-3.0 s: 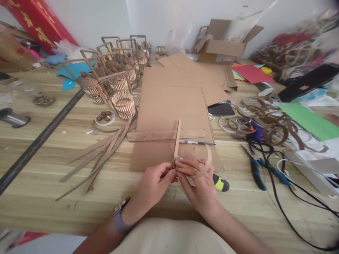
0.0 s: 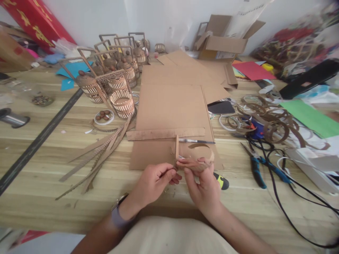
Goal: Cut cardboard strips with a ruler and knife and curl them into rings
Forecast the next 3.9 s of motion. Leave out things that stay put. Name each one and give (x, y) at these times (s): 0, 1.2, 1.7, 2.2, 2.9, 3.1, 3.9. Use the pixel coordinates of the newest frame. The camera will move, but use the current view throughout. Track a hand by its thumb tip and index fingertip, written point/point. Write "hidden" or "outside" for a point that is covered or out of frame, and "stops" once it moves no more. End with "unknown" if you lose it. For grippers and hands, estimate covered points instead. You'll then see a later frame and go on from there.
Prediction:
right hand: (186, 167)/(180, 166) (184, 167)/(181, 168) (179, 168)/(176, 169) (184, 169)/(179, 169) (188, 165)/(183, 164) (184, 169)/(180, 168) (188, 168)/(183, 165)

